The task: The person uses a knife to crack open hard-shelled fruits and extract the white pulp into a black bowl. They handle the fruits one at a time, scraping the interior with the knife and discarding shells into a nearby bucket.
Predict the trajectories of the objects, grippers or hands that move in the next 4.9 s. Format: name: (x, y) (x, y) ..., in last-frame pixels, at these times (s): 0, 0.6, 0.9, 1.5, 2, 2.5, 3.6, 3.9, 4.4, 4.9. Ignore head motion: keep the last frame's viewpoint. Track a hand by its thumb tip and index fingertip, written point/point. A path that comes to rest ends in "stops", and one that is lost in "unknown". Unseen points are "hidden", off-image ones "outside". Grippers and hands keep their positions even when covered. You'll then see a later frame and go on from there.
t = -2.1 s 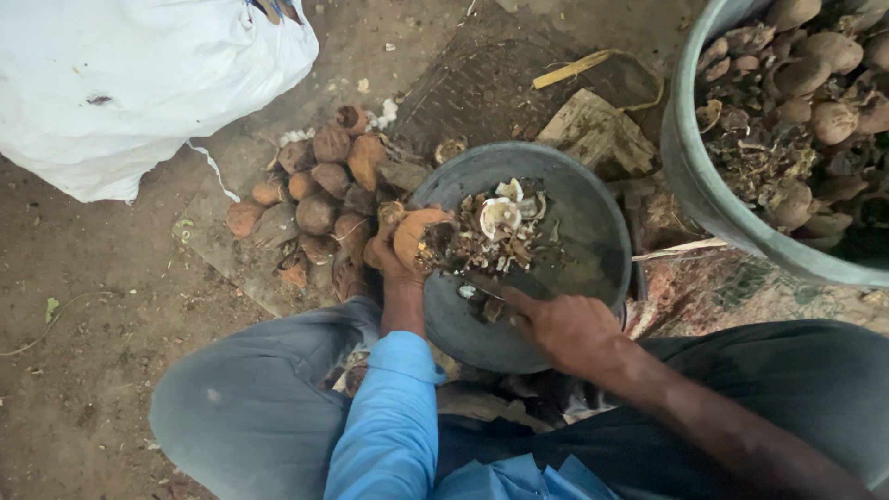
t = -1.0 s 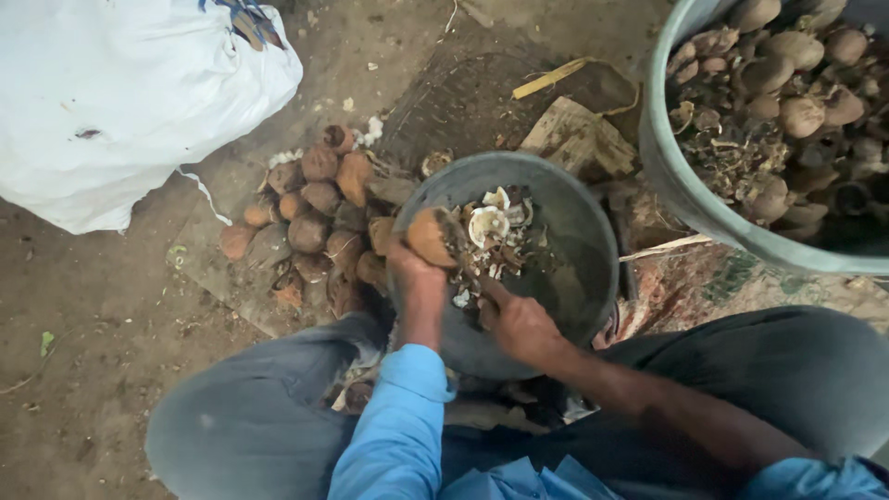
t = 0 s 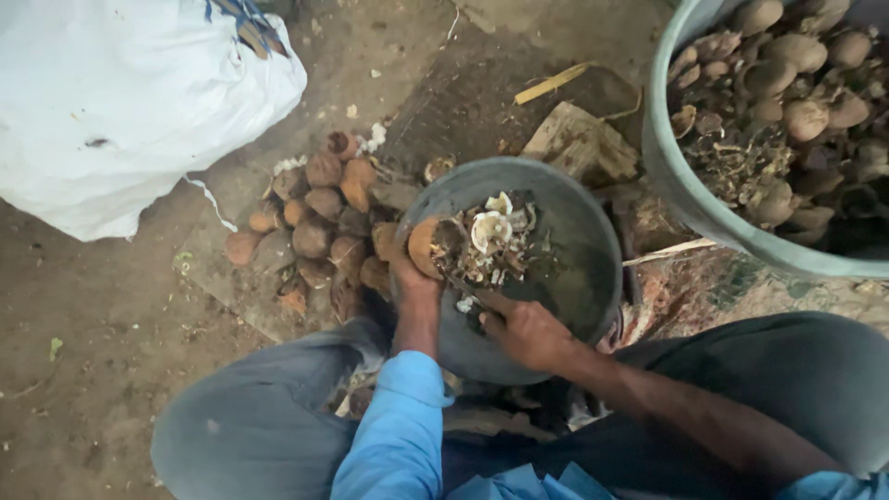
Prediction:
brown hard-shelled fruit: (436, 246) (416, 242) (436, 252) (444, 250) (437, 240) (427, 243) (431, 235) (418, 242) (425, 246) (421, 254)
dark-bladed knife: (467, 289) (481, 291) (467, 315) (471, 293) (467, 281) (471, 292) (467, 266) (487, 278) (475, 294) (472, 308)
left hand: (398, 230)/(420, 217) (375, 236)/(405, 220) (399, 239)/(426, 229) (414, 237)/(440, 222) (402, 231)/(418, 216) (386, 233)/(416, 216) (397, 235)/(430, 210) (377, 236)/(410, 216) (386, 236)/(417, 220) (388, 238)/(414, 223)
right hand: (484, 320)/(482, 291) (506, 317)/(496, 287) (477, 335)/(464, 306) (488, 319)/(484, 306) (484, 299)/(471, 304) (487, 320)/(475, 293) (496, 288)/(492, 281) (519, 317)/(512, 283) (510, 324)/(499, 291) (501, 331)/(496, 308)

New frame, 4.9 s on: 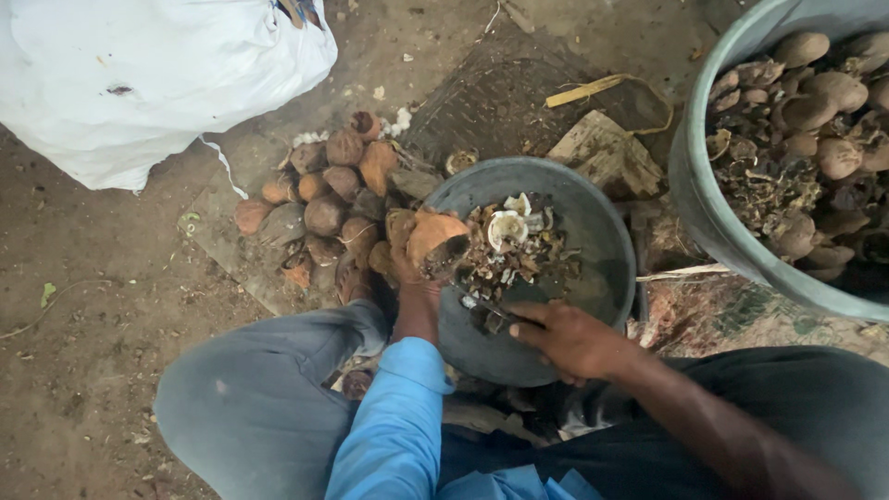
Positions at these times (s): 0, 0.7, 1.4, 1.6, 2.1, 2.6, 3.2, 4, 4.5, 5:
brown hard-shelled fruit: (438, 244) (453, 239) (438, 239) (443, 240) (461, 235) (454, 225) (455, 241) (447, 226) (458, 225) (448, 221)
dark-bladed knife: (486, 304) (479, 286) (485, 287) (493, 291) (493, 277) (503, 279) (497, 285) (510, 273) (502, 262) (490, 250)
left hand: (407, 224)/(435, 213) (424, 220)/(438, 212) (399, 221)/(435, 209) (407, 229)/(432, 214) (476, 247)/(463, 223) (466, 230)/(457, 205) (437, 227)/(455, 214) (407, 225)/(437, 208) (430, 222)/(449, 207) (418, 210)/(439, 194)
right hand: (515, 330)/(509, 308) (491, 322)/(490, 293) (520, 327)/(508, 289) (527, 329)/(508, 285) (523, 313)/(509, 272) (504, 296)/(495, 272) (533, 320)/(526, 294) (537, 316)/(521, 271) (530, 307)/(517, 268) (517, 300)/(514, 253)

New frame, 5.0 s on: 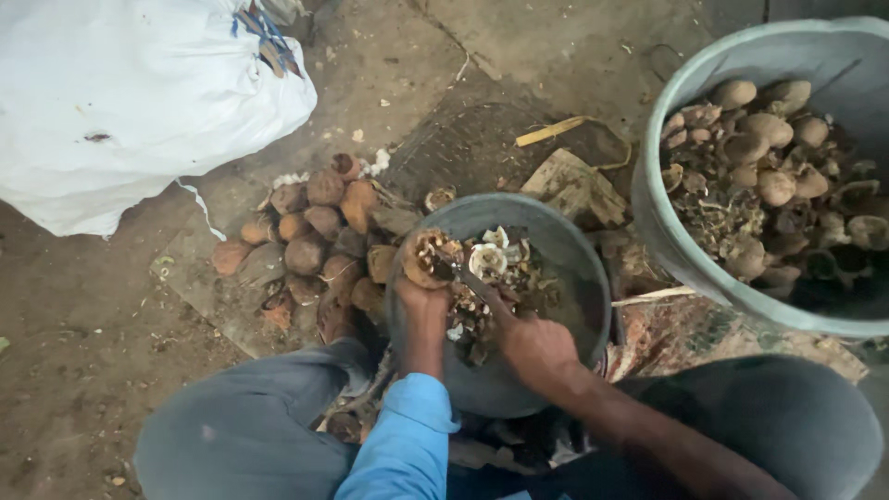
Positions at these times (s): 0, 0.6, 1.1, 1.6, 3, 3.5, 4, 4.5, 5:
brown hard-shelled fruit: (429, 257) (440, 275) (449, 268) (436, 267) (427, 262) (440, 251) (436, 258) (446, 261) (441, 265)
dark-bladed knife: (472, 283) (499, 310) (484, 304) (487, 325) (495, 314) (497, 303) (481, 308) (494, 290) (493, 318)
left hand: (400, 247)/(420, 231) (414, 258)/(432, 250) (449, 274)/(451, 258) (403, 255)/(421, 245) (391, 254)/(423, 238) (404, 244)/(436, 227) (414, 243)/(429, 233) (428, 240)/(442, 233) (418, 247)/(424, 240)
right hand: (500, 332)/(495, 286) (524, 342)/(517, 316) (512, 339)/(499, 312) (500, 343)/(497, 329) (491, 324)/(497, 298) (526, 341)/(516, 303) (512, 339)/(509, 306) (532, 331)/(513, 283) (511, 337)/(511, 319)

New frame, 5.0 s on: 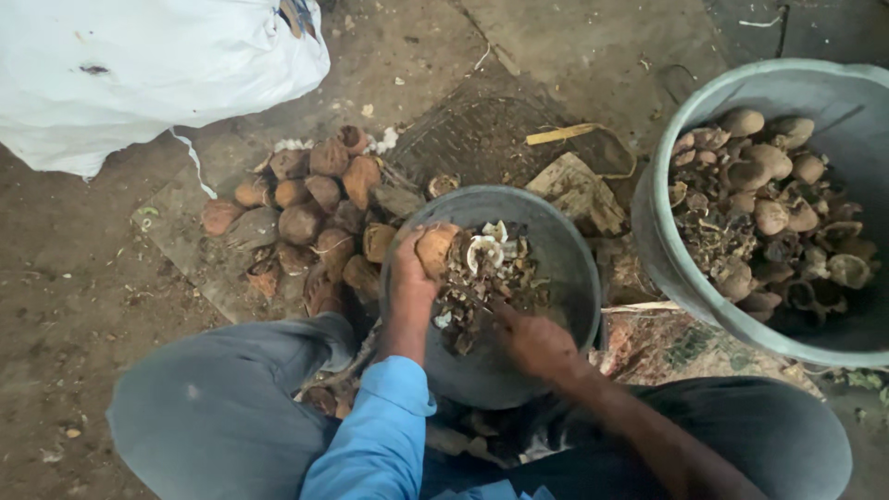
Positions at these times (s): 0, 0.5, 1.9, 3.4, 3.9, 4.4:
dark-bladed knife: (485, 308) (494, 288) (494, 294) (501, 300) (489, 308) (494, 288)
left hand: (418, 228)/(425, 223) (419, 239)/(432, 236) (424, 249)/(421, 229) (421, 237)/(430, 237) (408, 229)/(422, 224) (407, 229)/(427, 222)
right hand: (500, 328)/(502, 311) (516, 326)/(508, 286) (500, 320)/(502, 297) (507, 326)/(507, 288) (496, 324)/(497, 301) (511, 313)/(519, 301)

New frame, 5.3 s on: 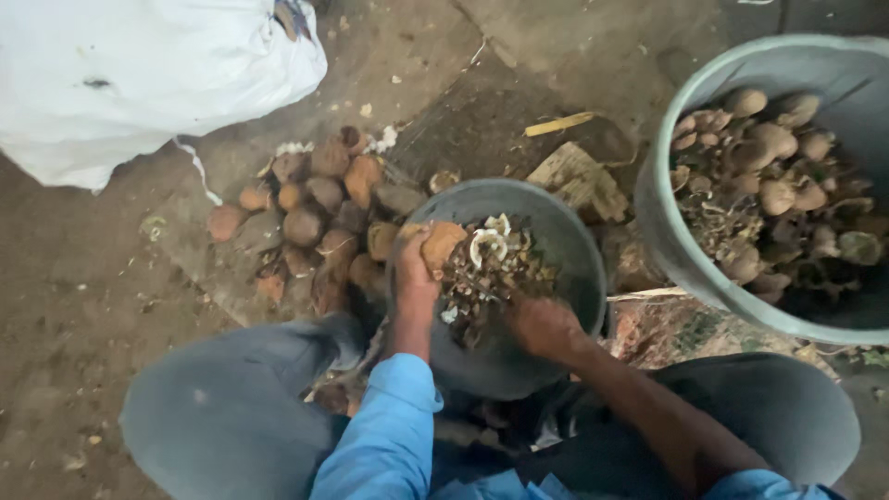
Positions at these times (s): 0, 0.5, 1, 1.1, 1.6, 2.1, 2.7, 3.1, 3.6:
brown hard-shelled fruit: (442, 244) (428, 235) (422, 241) (424, 247) (434, 248) (419, 243) (435, 251) stops
dark-bladed knife: (500, 294) (490, 301) (493, 301) (486, 307) (479, 288) (492, 308) (486, 297) (487, 289) (494, 291)
left hand: (421, 232)/(423, 228) (403, 218)/(416, 216) (403, 221)/(421, 222) (402, 227)/(416, 225) (418, 232)/(429, 224) (389, 226)/(405, 218) (417, 232)/(422, 230) (417, 231)/(428, 227) (408, 224)/(425, 221)
right hand: (506, 320)/(509, 286) (498, 310)/(504, 294) (504, 312)/(519, 300) (503, 323)/(511, 316) (514, 314)/(523, 302) (502, 315)/(517, 317) (509, 318)/(522, 311) (521, 307)/(522, 309) (517, 316)/(517, 285)

